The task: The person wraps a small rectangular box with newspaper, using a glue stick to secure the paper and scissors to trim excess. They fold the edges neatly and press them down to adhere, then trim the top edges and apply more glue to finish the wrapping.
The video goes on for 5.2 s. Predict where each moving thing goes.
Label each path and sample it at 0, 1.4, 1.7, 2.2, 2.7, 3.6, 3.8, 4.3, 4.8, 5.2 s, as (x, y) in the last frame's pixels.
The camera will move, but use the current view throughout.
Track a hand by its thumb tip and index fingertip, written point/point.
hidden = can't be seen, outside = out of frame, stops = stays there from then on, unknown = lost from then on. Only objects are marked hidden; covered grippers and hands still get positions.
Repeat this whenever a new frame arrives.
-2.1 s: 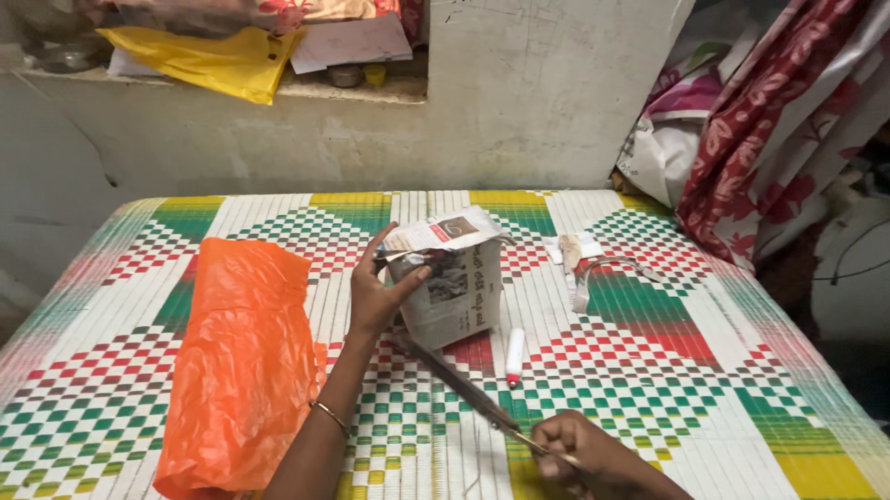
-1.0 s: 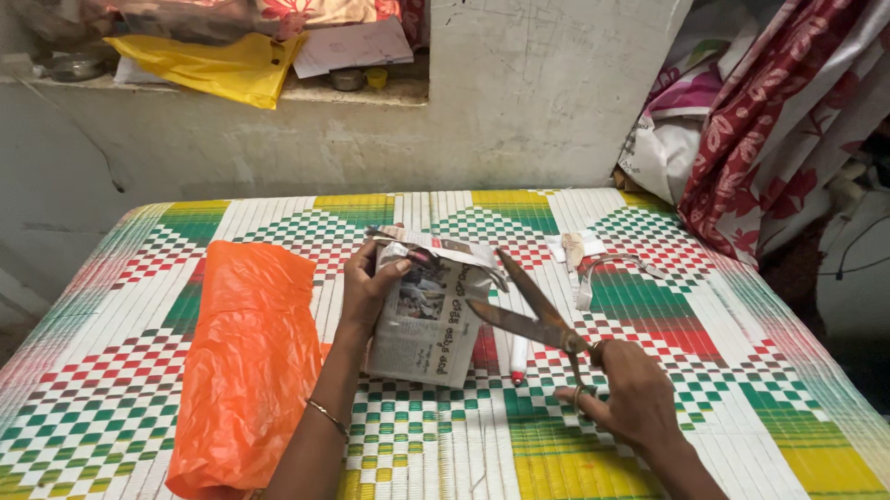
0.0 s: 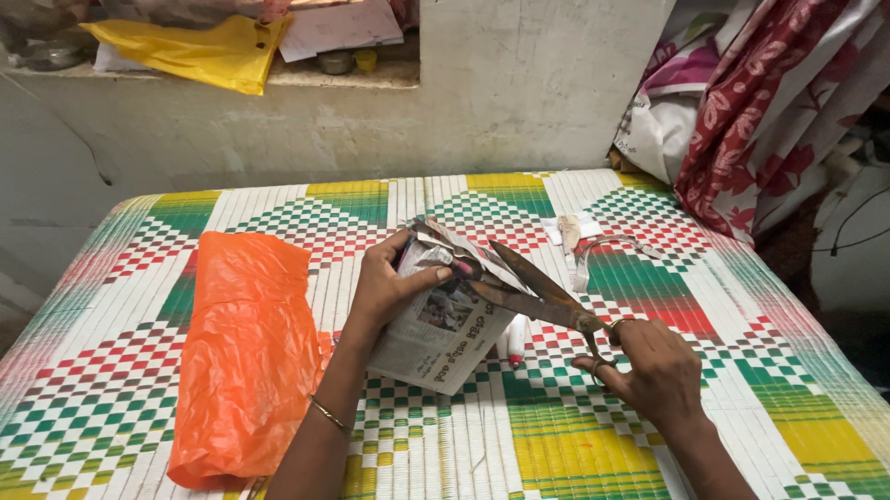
newspaper-wrapped box: (439, 314) (442, 314) (443, 314) (444, 316) (450, 318) (454, 321) (456, 322) (440, 297) (408, 254) (430, 273)
large brass-handled scissors: (576, 318) (571, 315) (571, 313) (576, 318) (576, 318) (576, 316) (580, 315) (596, 294) (595, 318) (596, 320)
left hand: (445, 274)/(439, 242) (447, 277)/(441, 244) (448, 277)/(442, 243) (451, 280)/(444, 247) (458, 288)/(449, 232) (466, 294)/(453, 229) (464, 293)/(452, 231) (428, 258)/(421, 214) (430, 262)/(353, 218) (410, 259)/(355, 214)
right hand: (575, 363)/(620, 352) (575, 356)/(614, 353) (582, 353)/(618, 356) (570, 361)/(613, 350) (569, 358)/(615, 355) (587, 346)/(616, 358) (577, 350)/(611, 364) (605, 340)/(629, 345) (607, 361)/(635, 357) (620, 365)/(630, 351)

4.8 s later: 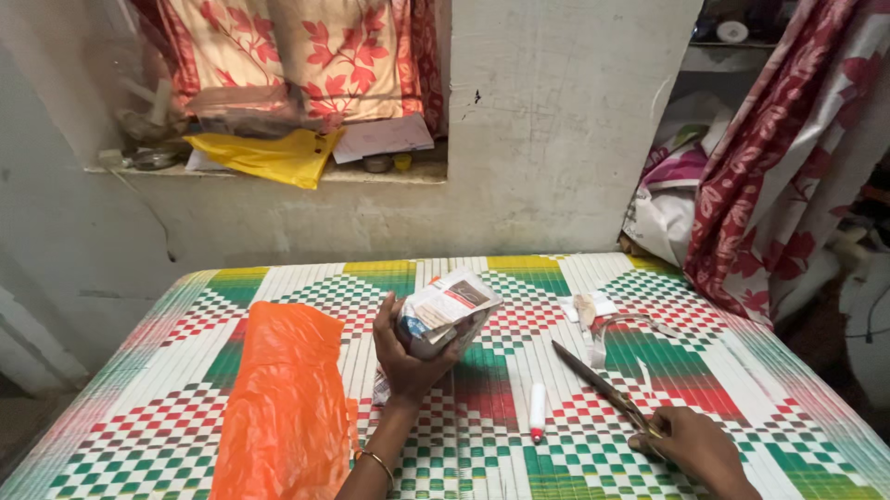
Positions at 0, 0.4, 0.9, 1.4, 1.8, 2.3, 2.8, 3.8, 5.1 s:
newspaper-wrapped box: (437, 328) (456, 346) (471, 361) (464, 367) (472, 363) (460, 363) (448, 368) (449, 369) (453, 361)
white glue tube with red tip: (537, 411) (537, 411) (537, 411) (537, 411) (537, 411) (529, 399) (512, 369) (443, 325) (444, 310)
left hand: (455, 336)/(391, 295) (438, 332)/(392, 292) (449, 343)/(416, 292) (456, 342)/(414, 281) (457, 346)/(449, 300) (448, 348)/(445, 314) (445, 336)/(444, 318) (454, 327)/(460, 316) (443, 344)/(456, 298)
right hand: (631, 444)/(661, 441) (645, 448)/(655, 434) (635, 421)/(641, 421) (623, 411)/(625, 401) (566, 412)/(545, 397) (550, 417)/(537, 395) (544, 391)/(550, 360) (475, 349)/(481, 325) (469, 344)/(476, 322)

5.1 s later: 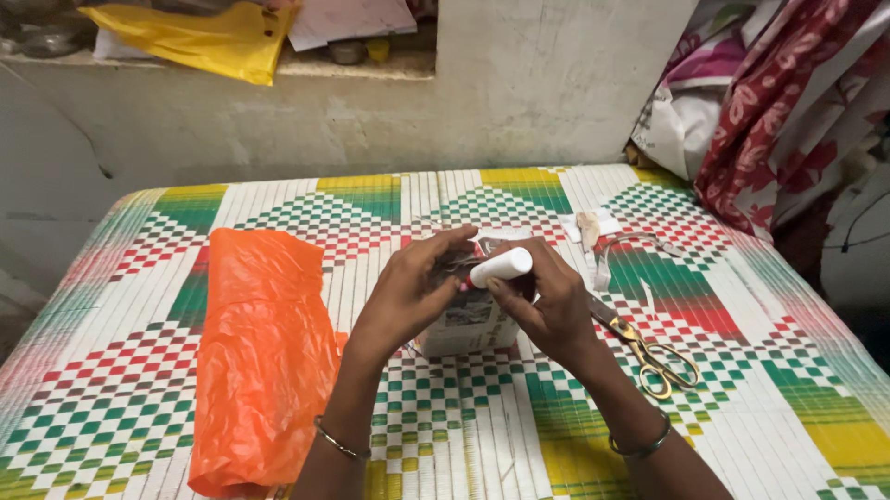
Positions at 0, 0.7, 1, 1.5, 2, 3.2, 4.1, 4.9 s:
white glue tube with red tip: (498, 268) (503, 270) (509, 269) (521, 284) (525, 287) (528, 281) (519, 287) (550, 277)
left hand: (457, 282)/(471, 227) (456, 284)/(474, 231) (454, 286)/(475, 233) (454, 288)/(474, 237) (453, 288)/(473, 238) (454, 287)/(473, 238) (452, 287)/(472, 239) (447, 299)/(452, 238)
right hand: (489, 282)/(496, 257) (494, 282)/(501, 260) (499, 279)/(505, 258) (507, 290)/(517, 268) (513, 289)/(522, 269) (512, 287)/(520, 265) (504, 291)/(511, 271) (535, 282)/(541, 259)

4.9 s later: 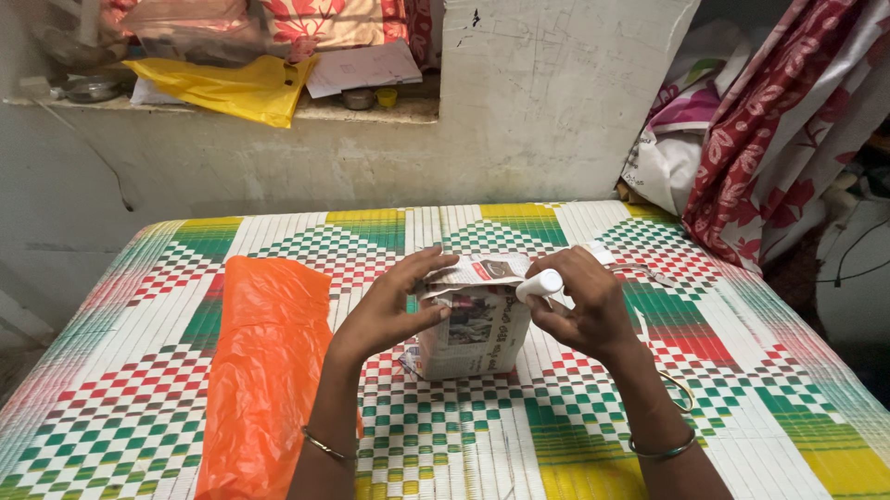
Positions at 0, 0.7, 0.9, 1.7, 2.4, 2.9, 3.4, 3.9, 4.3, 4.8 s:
white glue tube with red tip: (540, 286) (491, 300) (507, 295) (500, 303) (591, 278) (563, 323) (573, 364) stops
left hand: (448, 315)/(453, 259) (452, 319)/(455, 262) (455, 318)/(456, 261) (455, 318)/(456, 262) (452, 316)/(456, 261) (449, 322)/(467, 275) (451, 320)/(470, 275) (455, 323)/(468, 295) (456, 321)/(464, 303) (450, 322)/(456, 304)
right hand: (530, 298)/(535, 277) (490, 316)/(494, 289) (497, 311)/(503, 284) (484, 324)/(490, 293) (555, 295)/(560, 272) (566, 324)/(552, 303) (544, 278)/(540, 264) (498, 320)/(491, 297) (498, 320)/(493, 306) (510, 317)/(518, 304)

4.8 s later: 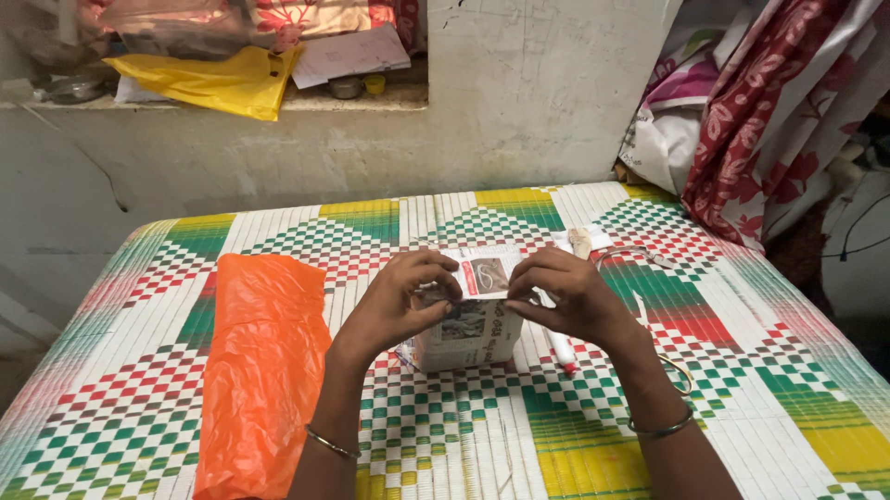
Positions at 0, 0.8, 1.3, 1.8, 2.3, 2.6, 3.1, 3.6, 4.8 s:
left hand: (447, 314)/(453, 296) (448, 312)/(451, 271) (448, 314)/(451, 277) (443, 314)/(452, 290) (442, 311)/(444, 283) (445, 312)/(443, 276) (468, 303)/(457, 284) (486, 306)/(483, 295) (446, 273)/(453, 248)
right hand: (508, 308)/(516, 294) (506, 321)/(508, 301) (483, 337)/(477, 298) (474, 342)/(465, 294) (468, 345)/(458, 296) (469, 349)/(457, 297) (538, 303)/(518, 285) (538, 297)/(520, 292) (533, 306)/(513, 291)

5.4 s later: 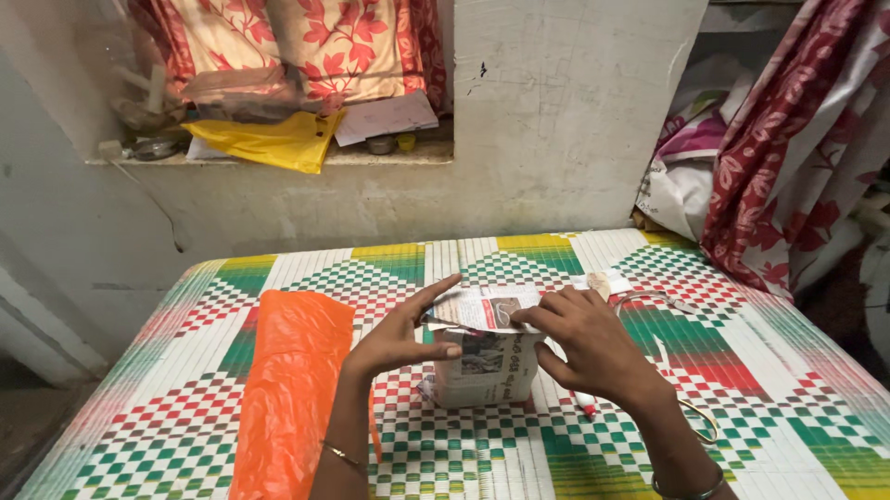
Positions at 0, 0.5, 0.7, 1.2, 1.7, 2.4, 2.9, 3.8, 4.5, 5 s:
left hand: (459, 355)/(458, 277) (459, 354)/(467, 299) (460, 355)/(468, 302) (457, 352)/(464, 306) (456, 352)/(466, 301) (453, 327)/(463, 293) (455, 329)/(465, 294) (516, 345)/(510, 343) (528, 340)/(509, 345) (474, 316)/(475, 319)
right hand: (538, 346)/(519, 321) (485, 377)/(478, 326) (483, 380)/(475, 333) (478, 383)/(469, 331) (472, 390)/(459, 332) (483, 379)/(481, 338) (515, 362)/(521, 340) (553, 345)/(536, 334) (550, 337)/(536, 333) (540, 345)/(525, 335)

